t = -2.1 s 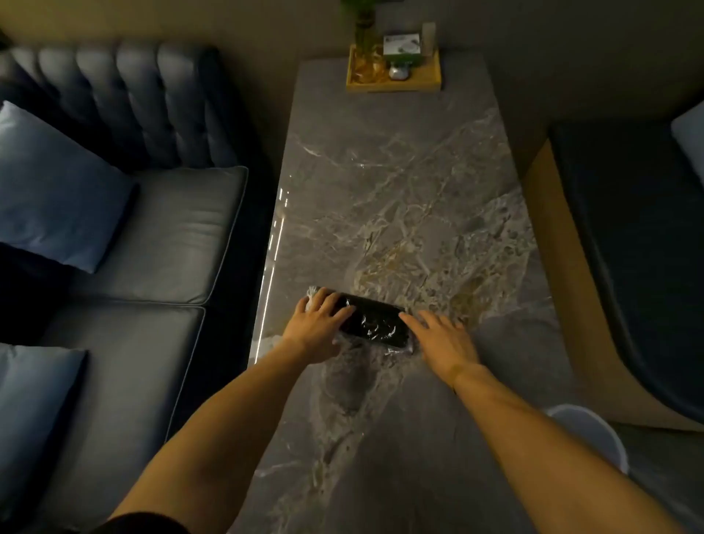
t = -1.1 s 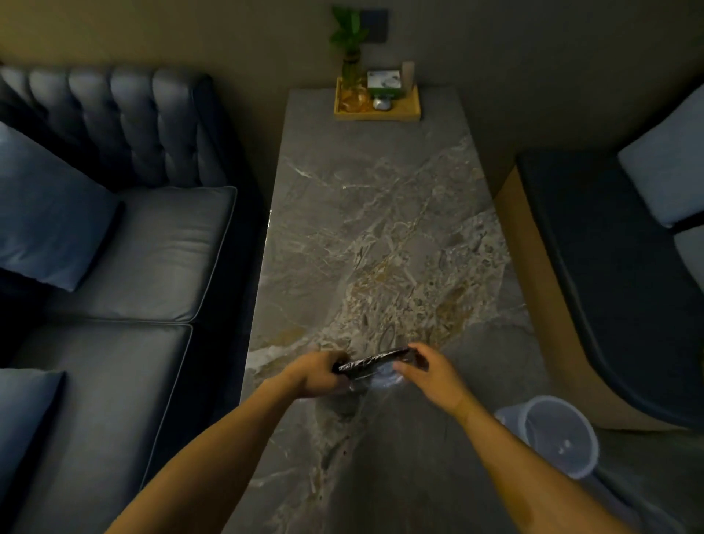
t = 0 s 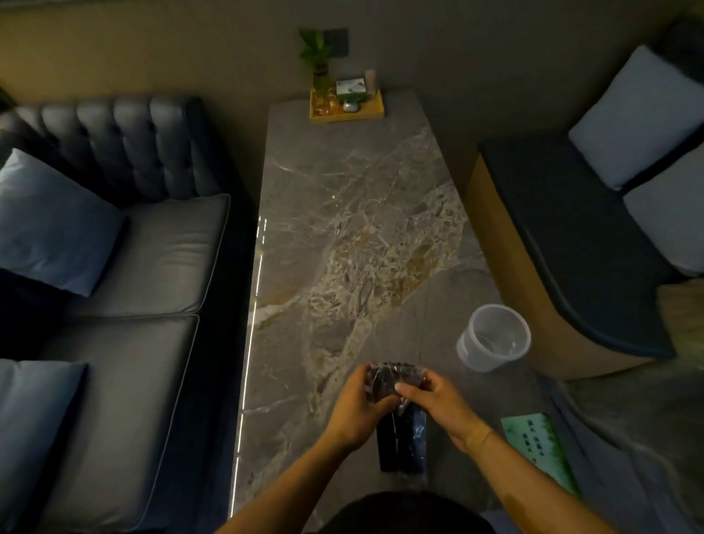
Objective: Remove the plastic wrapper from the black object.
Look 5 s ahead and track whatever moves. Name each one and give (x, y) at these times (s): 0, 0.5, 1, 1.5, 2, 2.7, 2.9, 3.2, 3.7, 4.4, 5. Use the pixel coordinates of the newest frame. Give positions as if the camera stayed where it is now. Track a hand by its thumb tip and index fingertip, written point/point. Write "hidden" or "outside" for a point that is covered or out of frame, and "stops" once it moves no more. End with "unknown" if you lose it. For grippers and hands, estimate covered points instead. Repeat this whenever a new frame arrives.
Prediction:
bundle of black straws: (400, 426) (426, 455) (423, 449) (421, 443) (420, 448) (406, 416) (404, 410) (405, 404) (425, 414) (425, 406) (379, 392)
clear plastic wrapper: (401, 416) (432, 440) (427, 421) (424, 415) (427, 426) (424, 403) (424, 399) (424, 396) (436, 384) (435, 387) (377, 381)
left hand: (398, 398)/(382, 359) (412, 418)/(419, 382) (408, 359)/(400, 354) (396, 379)/(398, 379) (408, 380)/(408, 379) (385, 362)/(388, 362) (380, 354)/(382, 354) (382, 342)/(384, 344) (456, 382)/(429, 337) (425, 395)/(429, 388) (362, 384)/(364, 384)
right hand: (397, 386)/(395, 372) (422, 432)/(410, 393) (419, 427)/(411, 403) (414, 413)/(428, 374) (408, 395)/(415, 363) (458, 356)/(454, 356) (463, 363)/(458, 362) (462, 353)/(455, 355) (450, 345)/(453, 345) (436, 336)/(454, 348) (391, 369)/(405, 358)

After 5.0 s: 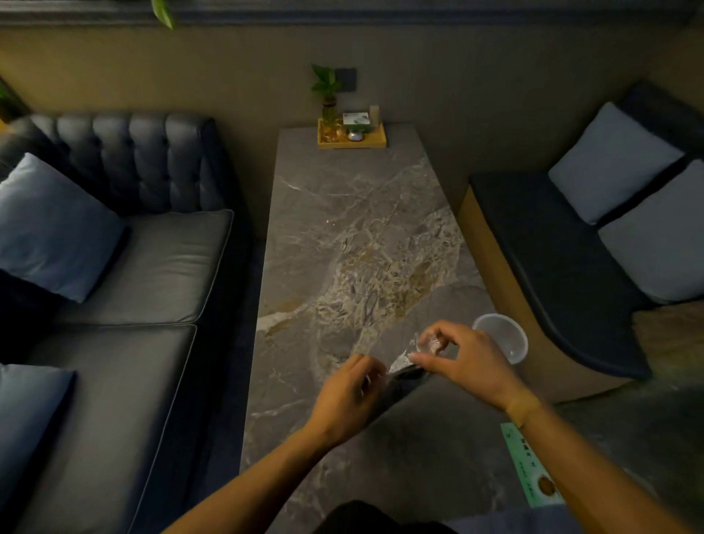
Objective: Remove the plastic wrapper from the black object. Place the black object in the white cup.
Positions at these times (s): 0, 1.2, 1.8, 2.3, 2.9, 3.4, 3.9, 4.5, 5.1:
bundle of black straws: (392, 391) (395, 355) (412, 323) (427, 311) (449, 312) (488, 325) (495, 334) stops
clear plastic wrapper: (398, 372) (421, 339) (462, 314) (471, 300) (495, 287) (522, 277) (545, 265) (499, 245) (376, 294)
left hand: (382, 377)/(383, 377) (333, 353)/(334, 351) (383, 286)/(385, 279) (414, 257)/(414, 250) (456, 234)/(465, 228) (524, 214)/(536, 207) (563, 201)/(578, 194) (485, 172)/(488, 161) (283, 259)/(281, 255)
right hand: (414, 359)/(425, 350) (518, 311)/(512, 310) (543, 307)/(537, 301) (541, 312)/(536, 307) (543, 323)/(545, 318) (549, 332)/(549, 328) (554, 330)/(554, 327) (547, 309)/(548, 305) (464, 294)/(459, 298)

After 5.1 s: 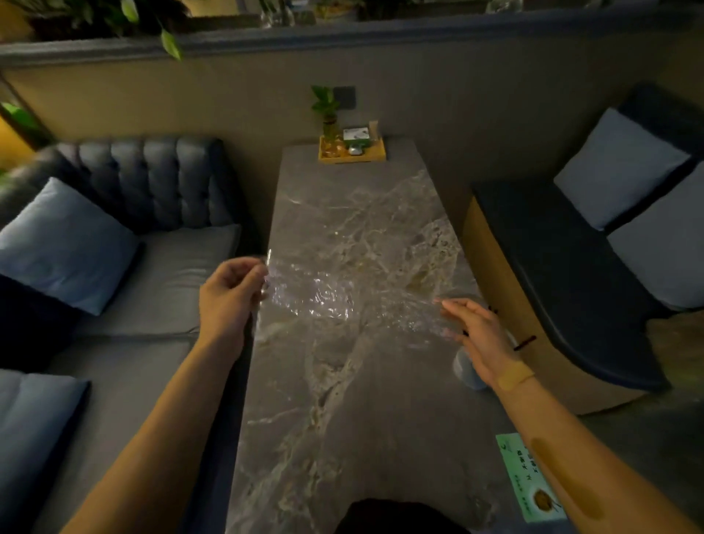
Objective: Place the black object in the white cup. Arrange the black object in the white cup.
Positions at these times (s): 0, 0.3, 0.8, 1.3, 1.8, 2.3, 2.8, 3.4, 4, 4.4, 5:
bundle of black straws: (485, 342) (485, 342) (485, 342) (485, 342) (485, 342) (485, 342) (485, 342) (481, 335) (501, 335) (500, 338) (496, 340)
clear plastic wrapper: (352, 303) (319, 376) (321, 462) (327, 479) (303, 468) stops
left hand: (264, 270)/(261, 266) (232, 368)/(230, 366) (234, 444)/(235, 440) (247, 461)/(245, 448) (284, 449)/(283, 431) (404, 425)/(397, 404) (488, 373)/(458, 308) (522, 351)/(486, 291) (525, 326)/(521, 318) (526, 330)/(516, 316) (517, 331)/(511, 316)
right hand: (443, 302)/(439, 306) (392, 349)/(400, 340) (384, 427)/(386, 415) (396, 450)/(397, 437) (422, 453)/(426, 438) (523, 439)/(521, 425) (509, 385)/(522, 329) (481, 363)/(484, 309) unknown

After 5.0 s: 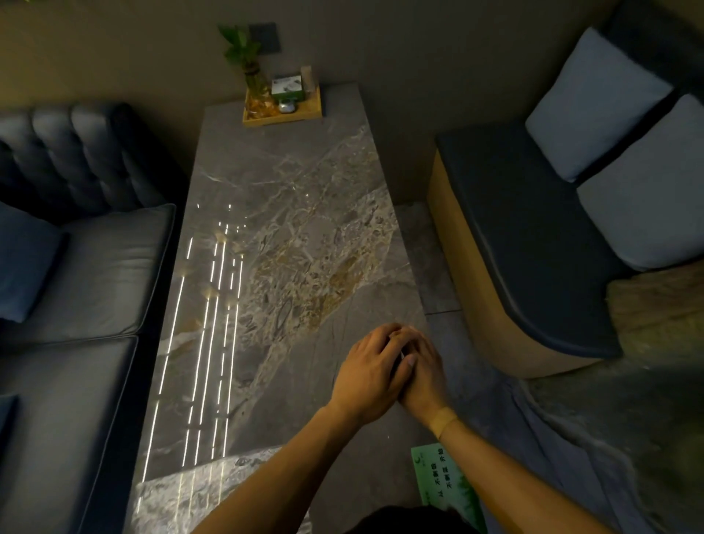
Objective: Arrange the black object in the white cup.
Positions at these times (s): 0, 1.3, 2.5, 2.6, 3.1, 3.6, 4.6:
bundle of black straws: (403, 356) (372, 358) (378, 364) (378, 364) (384, 365) (382, 362) (375, 355)
left hand: (414, 354)/(414, 331) (374, 350)/(354, 313) (378, 383)/(372, 377) (378, 381)/(373, 374) (364, 358)/(363, 361) (364, 356)/(360, 346) (186, 526)/(184, 491)
right hand: (391, 357)/(388, 329) (360, 394)/(391, 321) (399, 399)/(412, 353) (399, 398)/(412, 352) (403, 396)/(415, 352) (401, 398)/(410, 354) (317, 478)/(324, 441)

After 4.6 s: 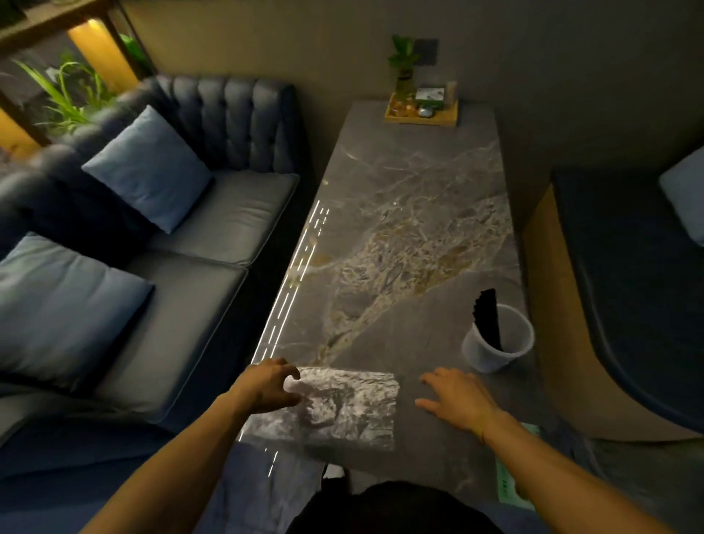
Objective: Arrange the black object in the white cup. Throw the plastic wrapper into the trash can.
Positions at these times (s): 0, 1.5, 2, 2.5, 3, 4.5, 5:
clear plastic wrapper: (330, 407) (331, 394) (375, 383) (514, 507) outside hidden hidden
left hand: (302, 397)/(300, 375) (321, 373)/(321, 369) (389, 352)/(385, 352) (504, 454)/(500, 454) outside unknown
right hand: (416, 399)/(422, 377) (389, 365)/(392, 357) (428, 390)/(438, 381) outside outside unknown

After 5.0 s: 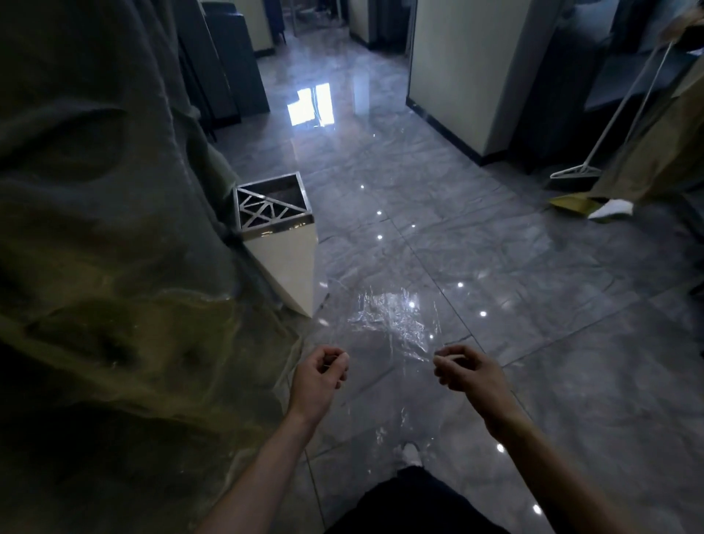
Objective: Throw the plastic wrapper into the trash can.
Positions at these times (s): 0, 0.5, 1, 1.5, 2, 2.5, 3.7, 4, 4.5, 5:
clear plastic wrapper: (385, 352) (413, 281) (374, 204) (354, 163) (354, 118) (320, 110) (286, 160) (292, 167) (297, 175) hidden
left hand: (344, 359)/(345, 359) (372, 282)/(374, 279) (345, 213)/(346, 210) (327, 169)/(328, 168) (333, 134)/(333, 131) (306, 131)/(306, 127) (292, 178)/(290, 176) (298, 183)/(293, 187) (300, 181)/(296, 188) (306, 186)/(295, 197)
right hand: (438, 361)/(437, 358) (455, 277)/(453, 278) (407, 199)/(407, 200) (383, 156)/(380, 157) (380, 117)/(378, 116) (341, 108)/(342, 102) (287, 145)/(279, 146) (287, 149)/(287, 153) (290, 162)/(291, 168) (293, 164)/(285, 172)

